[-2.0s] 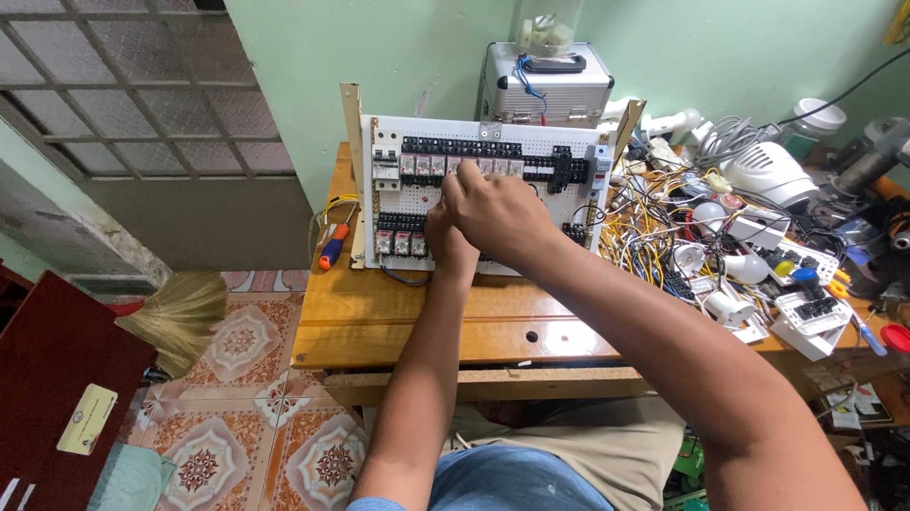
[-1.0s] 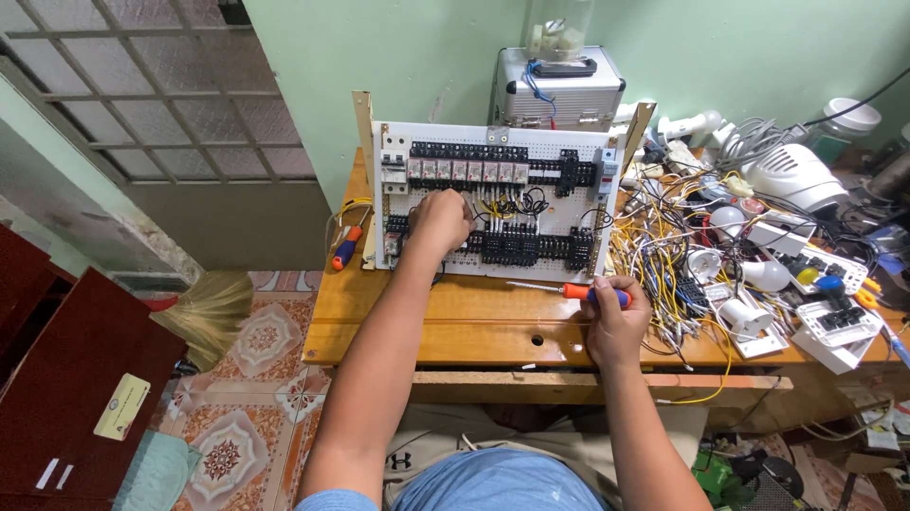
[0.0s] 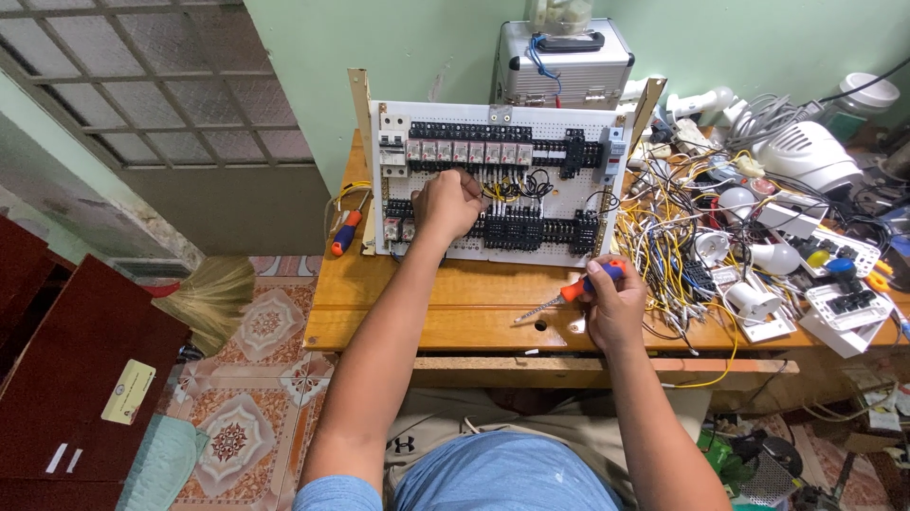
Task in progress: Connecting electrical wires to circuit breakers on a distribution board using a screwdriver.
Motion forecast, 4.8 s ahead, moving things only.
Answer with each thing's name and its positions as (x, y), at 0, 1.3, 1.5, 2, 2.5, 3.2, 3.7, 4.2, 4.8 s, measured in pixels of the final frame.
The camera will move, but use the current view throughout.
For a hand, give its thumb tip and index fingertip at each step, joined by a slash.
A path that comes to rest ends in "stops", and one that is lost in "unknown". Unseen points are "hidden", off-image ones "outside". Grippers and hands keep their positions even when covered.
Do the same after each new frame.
orange and blue screwdriver: (572, 292) (510, 243) (511, 244) (512, 244) (512, 243) (513, 243) (526, 253) (575, 296) (566, 308)
right hand: (591, 263)/(597, 263) (491, 223)/(505, 208) (492, 222)/(505, 209) (485, 222)/(497, 206) (485, 222)/(501, 208) (485, 221)/(502, 210) (499, 226)/(512, 218) (562, 247)/(563, 242) (545, 272)/(548, 263)

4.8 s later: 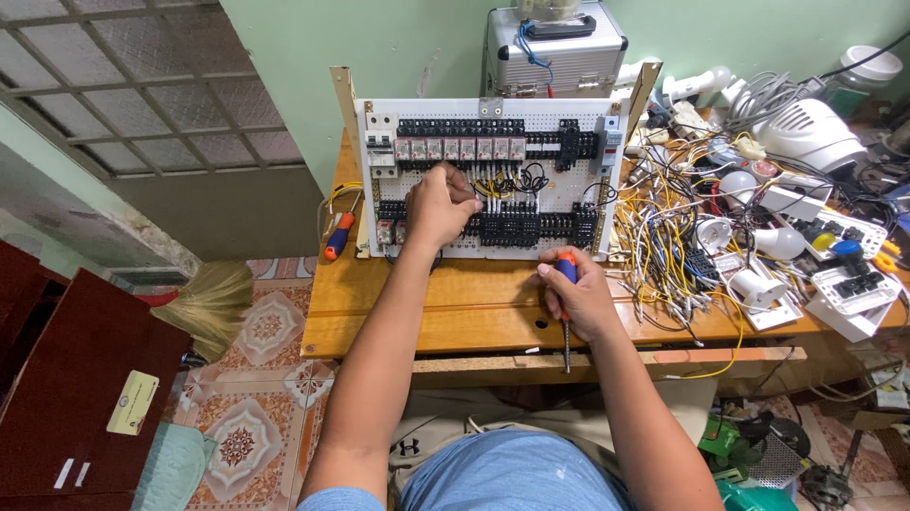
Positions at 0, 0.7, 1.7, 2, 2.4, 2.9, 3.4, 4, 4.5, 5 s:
orange and blue screwdriver: (564, 304) (562, 305) (567, 304) (575, 299) (533, 243) (509, 237) (483, 230) (506, 230) (491, 231) (490, 228)
right hand: (541, 268)/(544, 259) (535, 270)/(538, 259) (543, 261)/(540, 256) (552, 254)/(546, 255) (538, 239)/(548, 224) (490, 251)/(505, 234) (472, 262)/(478, 251) (496, 239)/(507, 229) (485, 248)/(491, 240) (480, 258)/(484, 245)

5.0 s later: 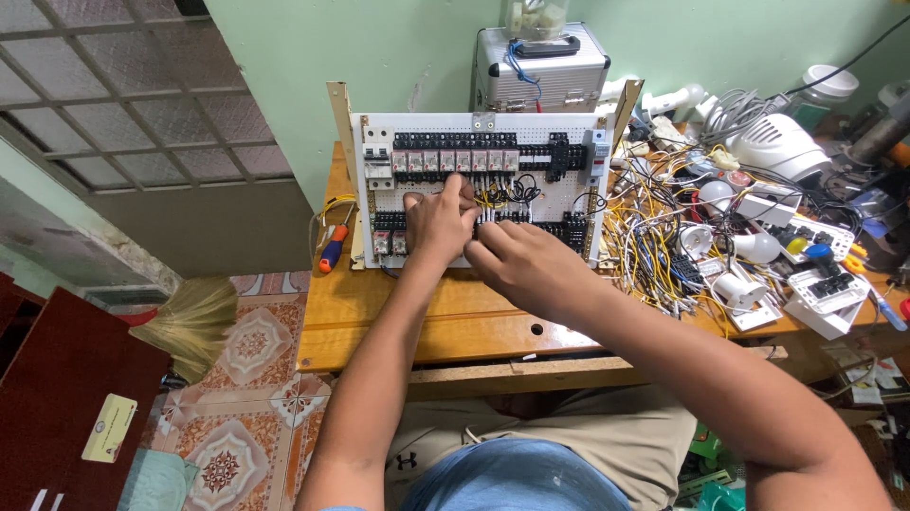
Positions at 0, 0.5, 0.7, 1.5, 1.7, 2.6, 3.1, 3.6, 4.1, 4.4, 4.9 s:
orange and blue screwdriver: (488, 237) (487, 235) (483, 235) hidden hidden (557, 268) (554, 279) (550, 284) stops
left hand: (479, 212)/(466, 198) (479, 213)/(467, 200) (479, 212)/(468, 198) (477, 214)/(467, 196) (478, 219)/(470, 197) (475, 214)/(469, 195) (464, 201)/(455, 196) (462, 204)/(465, 208) (458, 210)/(460, 209) (468, 211)/(469, 198) (467, 215)/(469, 202)
right hand: (478, 266)/(481, 254) (482, 262)/(469, 222) (486, 253)/(469, 220) (483, 256)/(468, 227) (479, 256)/(468, 224) (568, 254)/(574, 257) (572, 266)/(572, 274) (565, 269)/(568, 273) stops

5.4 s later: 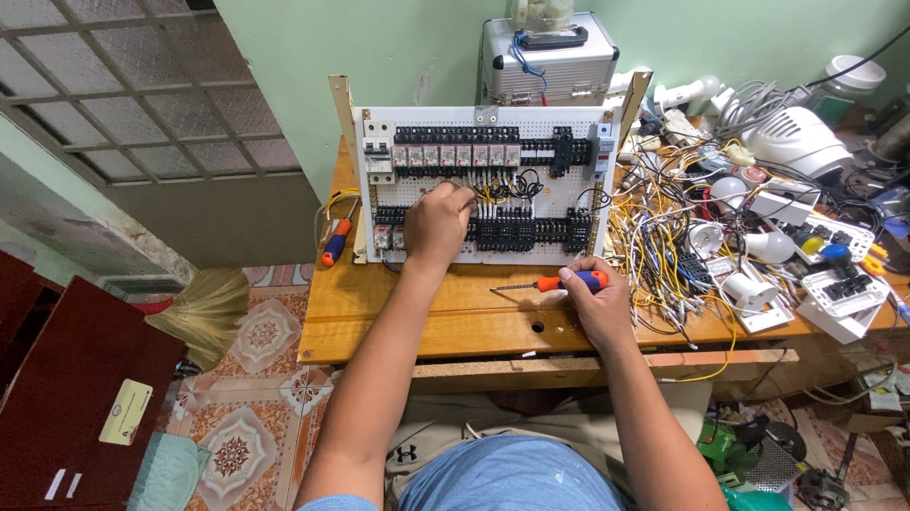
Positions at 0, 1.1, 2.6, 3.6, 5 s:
orange and blue screwdriver: (550, 282) (550, 284) (548, 284) (549, 283) (530, 289)
left hand: (472, 206)/(474, 197) (473, 204)/(472, 197) (467, 200)/(466, 195) (470, 196)/(463, 186) (659, 230)/(673, 208)

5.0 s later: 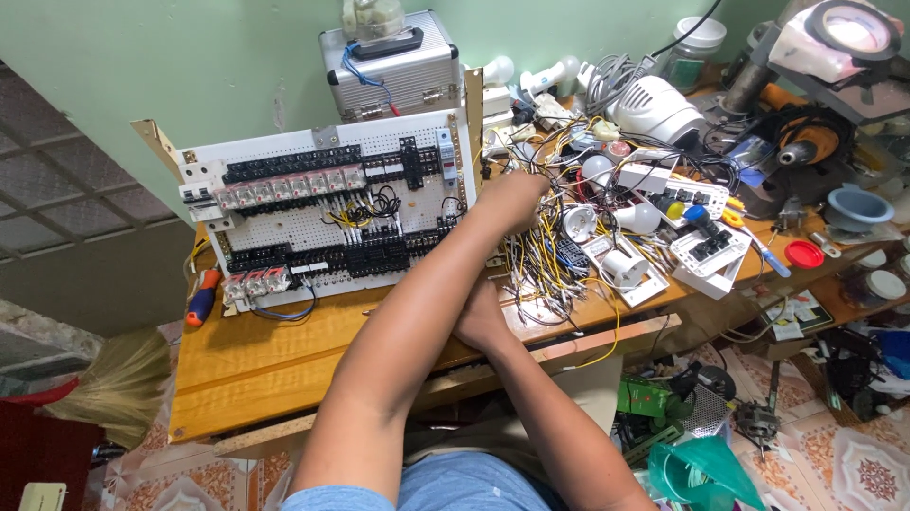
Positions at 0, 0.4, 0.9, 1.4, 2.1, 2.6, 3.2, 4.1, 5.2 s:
orange and blue screwdriver: (412, 307) (410, 308) (411, 302) (412, 305) (454, 295) (449, 290) (485, 328) (395, 380) (420, 309)
short yellow wire with white ends: hidden hidden hidden (563, 185) (555, 143) (548, 144) (388, 285) (361, 338) (375, 338)
left hand: (535, 219)/(545, 196) (530, 211)/(541, 201) (545, 228)/(549, 240) (553, 205)/(552, 210) (546, 181)/(548, 180) (538, 163)/(539, 151) (355, 316)/(360, 308) (362, 339)/(360, 330) (375, 334)/(381, 327)
right hand: (436, 296)/(451, 294) (435, 302)/(445, 299) (436, 302)/(440, 299) (438, 305)/(436, 301) (440, 300)/(441, 293) (430, 294)/(438, 284) (445, 295)/(445, 282) (373, 367)/(384, 359) (377, 313)/(377, 300)

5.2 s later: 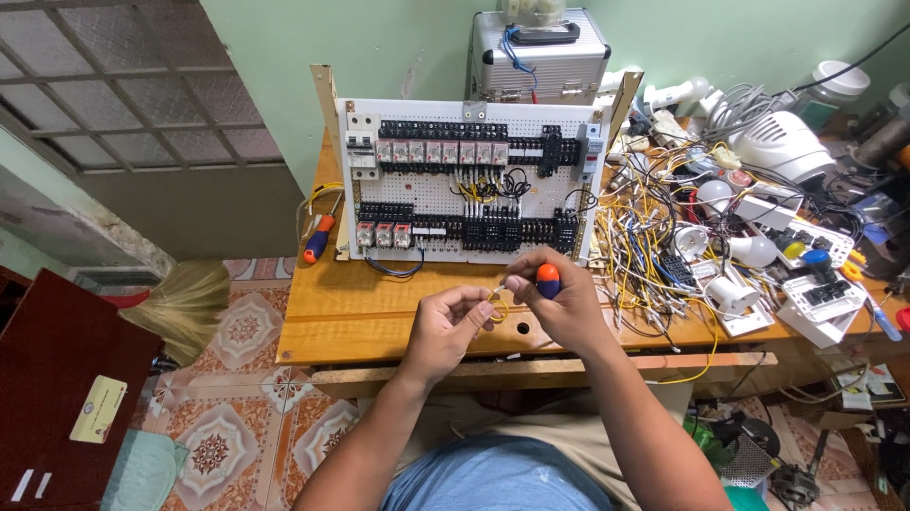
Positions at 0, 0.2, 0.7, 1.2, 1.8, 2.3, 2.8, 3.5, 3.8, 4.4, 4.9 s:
orange and blue screwdriver: (547, 287) (547, 289) (543, 297) (540, 313) (530, 321) (535, 295) (533, 317) stops
short yellow wire with white ends: (495, 305) (497, 308) (484, 302) (491, 322) (493, 322) (481, 303) (483, 308) (484, 301) (483, 299) (498, 317) (434, 190)
left hand: (492, 302)/(496, 297) (496, 307)/(497, 303) (479, 301)/(481, 300) (482, 316)/(489, 317) (488, 314)/(493, 315) (476, 293)/(481, 294) (481, 299)/(484, 298) (478, 292)/(482, 290) (475, 290)/(480, 290) (489, 314)/(494, 305) (434, 196)/(434, 194)
right hand: (505, 282)/(507, 270) (508, 283)/(509, 274) (502, 284)/(504, 280) (502, 313)/(504, 311) (501, 316)/(502, 318) (501, 292)/(498, 282) (496, 297)/(502, 291) (494, 282)/(497, 281) (496, 281)/(498, 287) (497, 289)/(500, 289) (500, 280)/(499, 285)

